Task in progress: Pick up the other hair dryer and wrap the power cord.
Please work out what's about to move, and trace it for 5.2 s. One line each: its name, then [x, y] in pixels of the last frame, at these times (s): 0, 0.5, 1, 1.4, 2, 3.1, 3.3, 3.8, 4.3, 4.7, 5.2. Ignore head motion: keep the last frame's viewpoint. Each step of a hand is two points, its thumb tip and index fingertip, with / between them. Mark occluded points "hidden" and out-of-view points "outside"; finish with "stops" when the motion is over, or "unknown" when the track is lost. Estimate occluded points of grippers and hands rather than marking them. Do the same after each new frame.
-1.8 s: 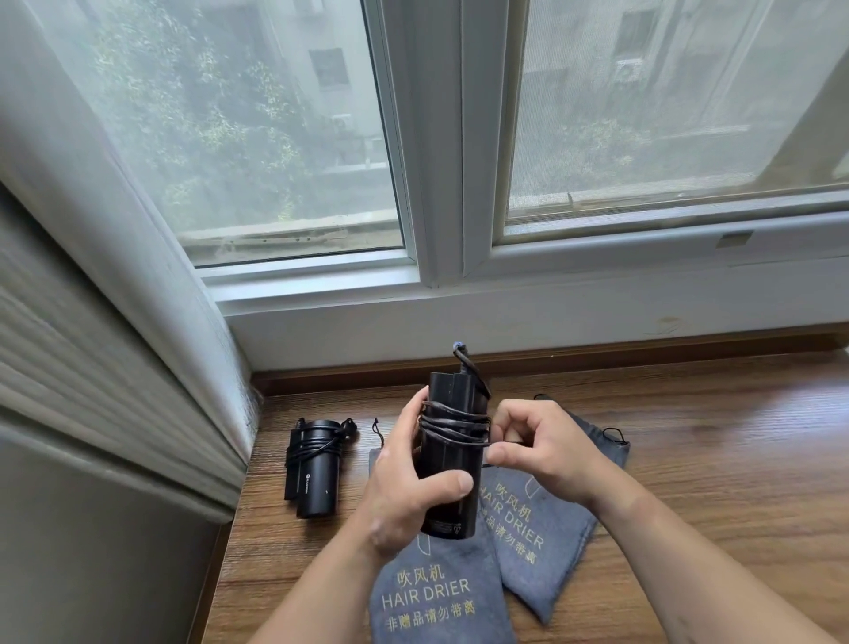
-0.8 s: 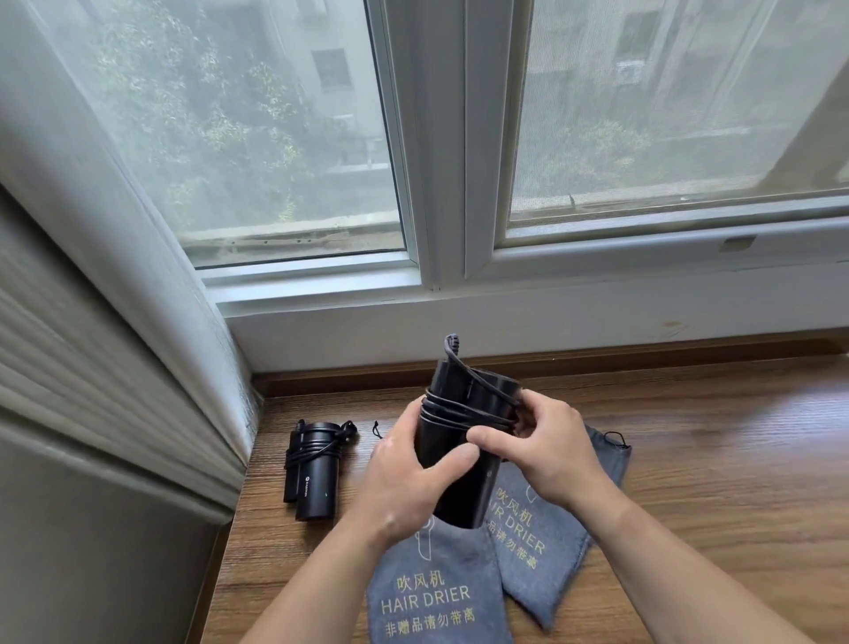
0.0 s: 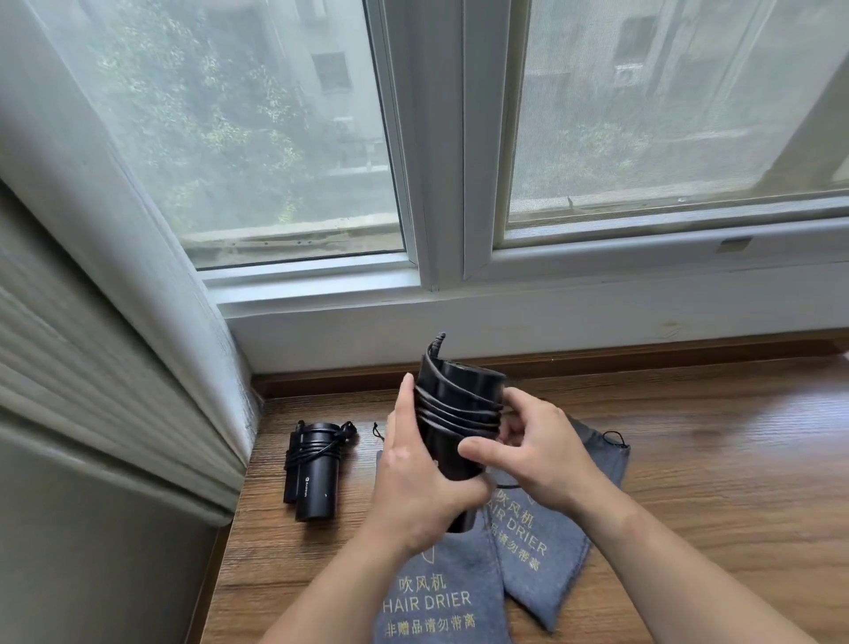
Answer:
black folding hair dryer: [458, 438] [459, 444] [459, 452] [461, 436] [438, 448] [429, 461] [427, 476] [414, 480] [423, 477] [422, 480] [429, 478]
left hand: [496, 481]/[412, 371] [490, 483]/[469, 414] [472, 483]/[468, 411] [500, 473]/[434, 374] [477, 480]/[416, 390] [442, 466]/[430, 424] [436, 484]/[424, 438] [433, 477]/[411, 435] [441, 476]/[421, 435] [443, 490]/[425, 430] [449, 491]/[430, 424]
right hand: [455, 447]/[466, 402] [473, 440]/[483, 458] [483, 448]/[466, 398] [472, 443]/[489, 411] [460, 461]/[467, 431] [501, 421]/[496, 416] [499, 407]/[487, 395] [455, 439]/[443, 423] [453, 439]/[460, 440] [444, 465]/[465, 442] [448, 464]/[452, 423]

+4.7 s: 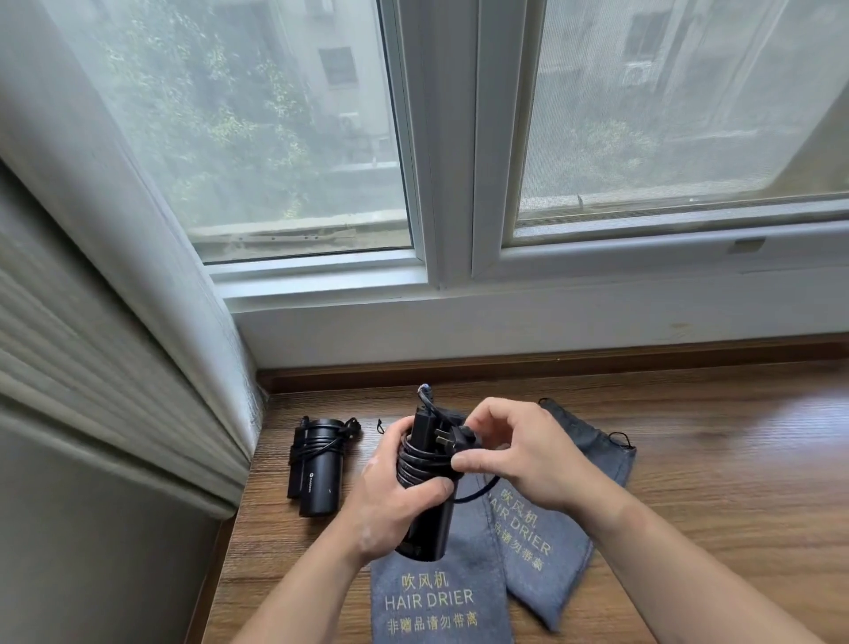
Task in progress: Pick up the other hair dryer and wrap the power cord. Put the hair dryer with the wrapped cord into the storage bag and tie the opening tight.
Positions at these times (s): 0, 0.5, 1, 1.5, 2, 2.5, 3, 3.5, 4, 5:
black folding hair dryer: [428, 478] [435, 476] [444, 472] [445, 474] [466, 498] [465, 500] [390, 532] [305, 605] [317, 581] [369, 545]
gray drawstring storage bag: [440, 571] [440, 571] [440, 571] [440, 571] [440, 571] [440, 571] [440, 571] [440, 571] [440, 571] [485, 572]
left hand: [449, 489]/[431, 428] [455, 490]/[437, 422] [459, 497]/[444, 421] [456, 508]/[451, 420] [467, 535]/[465, 441] [470, 534]/[437, 408] [384, 512]/[394, 488] [303, 584]/[307, 572] [315, 570]/[303, 542] [363, 532]/[342, 501]
right hand: [451, 464]/[472, 441] [455, 462]/[459, 421] [463, 417]/[474, 378] [479, 411]/[472, 415] [479, 392]/[466, 410] [481, 380]/[453, 422] [397, 535]/[405, 487] [302, 613]/[317, 577] [363, 581]/[383, 547] [496, 549]/[519, 521]

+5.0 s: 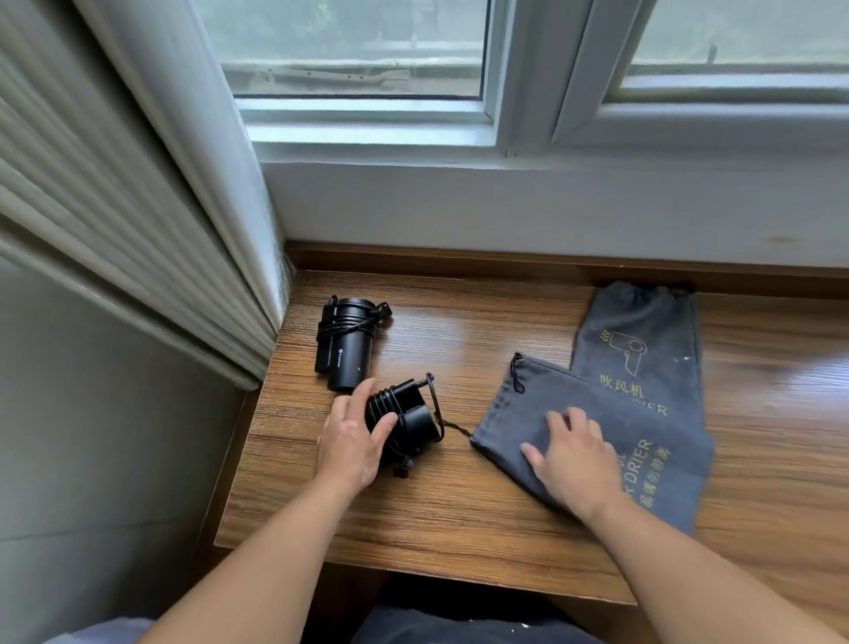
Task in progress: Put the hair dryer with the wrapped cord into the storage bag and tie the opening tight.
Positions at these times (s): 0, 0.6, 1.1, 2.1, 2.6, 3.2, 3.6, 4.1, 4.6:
black folding hair dryer: [395, 422] [396, 424] [401, 423] [471, 457] [468, 454] [464, 435] [455, 440] [462, 444] [449, 433]
gray drawstring storage bag: [597, 445] [592, 447] [587, 443] [618, 434] [625, 435] [584, 404] [548, 376] [499, 358] [508, 365]
left hand: [391, 410]/[371, 380] [392, 475]/[358, 393] [397, 476]/[369, 393] [452, 509]/[446, 410] [443, 499]/[440, 407] [482, 484]/[440, 411] [480, 466]/[420, 376] [475, 478]/[437, 407] [478, 442]/[435, 392]
right hand: [523, 444]/[549, 423] [542, 501]/[527, 456] [511, 474]/[510, 478] [527, 411]/[529, 428] [534, 404]/[536, 420] [507, 443]/[499, 430] [483, 446]/[471, 443] [510, 437]/[511, 435] [513, 455]/[502, 445]

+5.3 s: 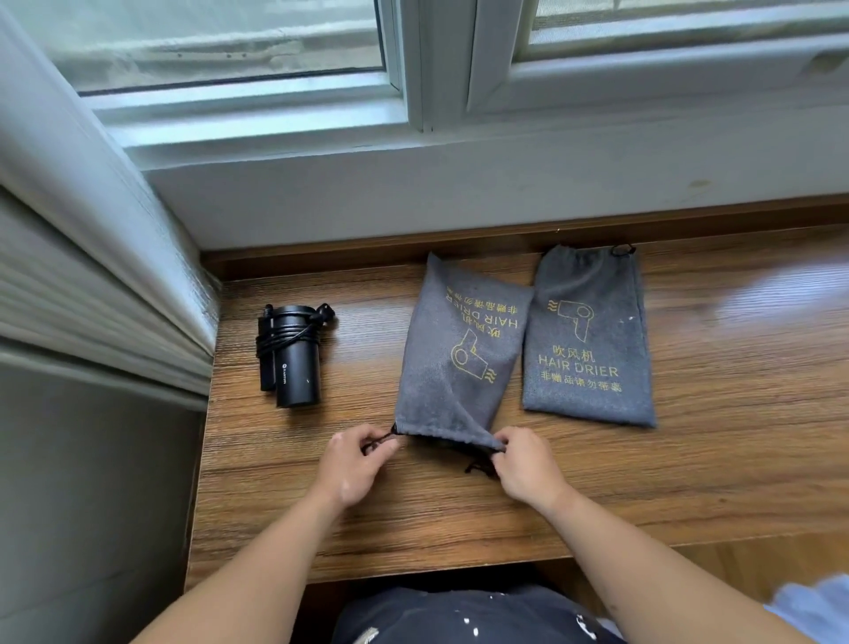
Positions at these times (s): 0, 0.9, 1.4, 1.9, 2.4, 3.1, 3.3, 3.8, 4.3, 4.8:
gray drawstring storage bag: [460, 353] [451, 372] [450, 373] [453, 371] [455, 383] [456, 388] [464, 377] [451, 401] [462, 405] [464, 400]
left hand: [395, 442]/[391, 445] [337, 463]/[336, 472] [371, 467]/[367, 434] [422, 456]/[423, 458] [399, 364]/[381, 397] [408, 417]/[398, 411] [458, 352]/[425, 388] [466, 332]/[494, 305] [466, 328]/[480, 320] [448, 311]/[444, 345]
right hand: [500, 458]/[487, 452] [585, 471]/[593, 473] [557, 472]/[553, 438] [477, 467]/[486, 479] [521, 366]/[532, 395] [523, 317]/[536, 317] [477, 288]/[507, 294] [441, 344]/[484, 335] [471, 326]/[476, 324] [501, 333]/[507, 353]

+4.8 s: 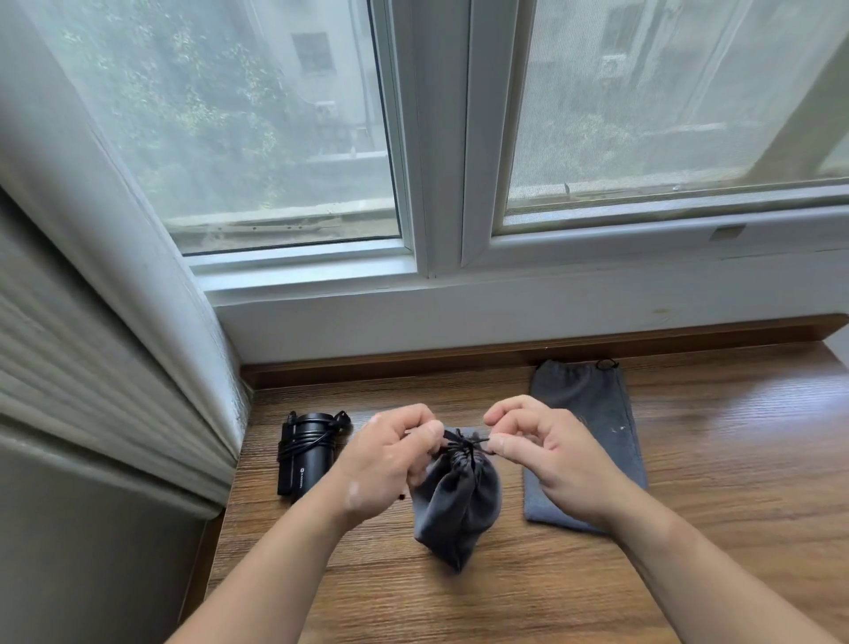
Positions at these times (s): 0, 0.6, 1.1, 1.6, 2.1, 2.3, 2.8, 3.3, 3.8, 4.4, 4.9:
gray drawstring storage bag: [456, 502] [447, 492] [443, 485] [441, 483] [450, 485] [453, 490] [441, 501] [448, 497] stops
left hand: [443, 424]/[440, 453] [416, 395]/[417, 432] [388, 385]/[382, 419] [375, 403]/[365, 436] [381, 459]/[360, 468] [407, 522]/[400, 518] [446, 445]/[454, 423] [456, 446]/[455, 430] [413, 425]/[406, 444] [425, 428]/[413, 454] [460, 468]/[414, 446]
right hand: [486, 443]/[491, 461] [499, 404]/[515, 420] [534, 432]/[548, 441] [558, 420]/[546, 412] [519, 389]/[544, 389] [479, 382]/[501, 401] [435, 457]/[459, 439] [457, 435]/[475, 431] [498, 444]/[497, 453] [520, 421]/[546, 440] [467, 440]/[471, 410]

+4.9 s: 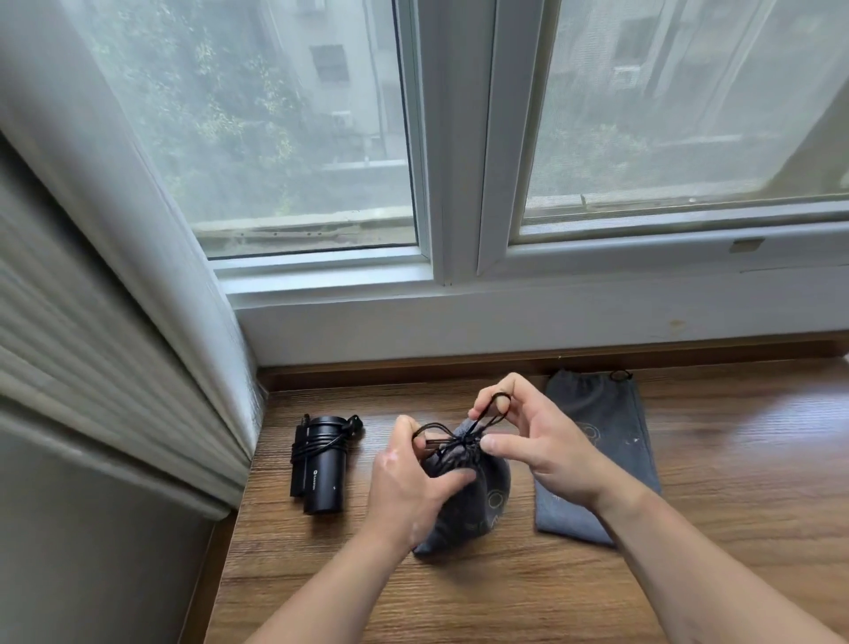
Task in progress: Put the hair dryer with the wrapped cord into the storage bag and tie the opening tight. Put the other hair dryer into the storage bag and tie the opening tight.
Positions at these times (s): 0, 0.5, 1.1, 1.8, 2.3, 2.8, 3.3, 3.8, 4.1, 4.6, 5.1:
black folding hair dryer: [321, 462] [321, 462] [321, 462] [321, 462] [322, 456] [386, 420] [440, 459] [442, 467] [456, 484] [488, 514] [478, 529]
gray drawstring storage bag: [467, 498] [424, 514] [330, 555] [353, 569] [374, 581] stops
gray drawstring storage bag: [602, 442] [602, 442] [602, 442] [602, 442] [602, 442] [545, 415] [590, 450] [639, 485] [643, 511] [645, 529] [659, 550]
left hand: [474, 474]/[429, 450] [413, 495]/[375, 421] [317, 582]/[314, 541] [351, 576]/[342, 560] [349, 473]/[289, 452] [404, 441]/[364, 406] [449, 496]/[422, 430] [448, 509]/[424, 432] [456, 531]/[437, 445] [501, 565]/[463, 478] [488, 584]/[446, 495]
right hand: [483, 446]/[487, 416] [415, 483]/[415, 465] [335, 446]/[335, 450] [357, 537]/[385, 483] [432, 527]/[457, 488] [503, 507]/[526, 467] [529, 530]/[540, 500] [532, 520]/[554, 520] [523, 538]/[540, 526] [562, 530]/[568, 543] [557, 551]/[570, 573]

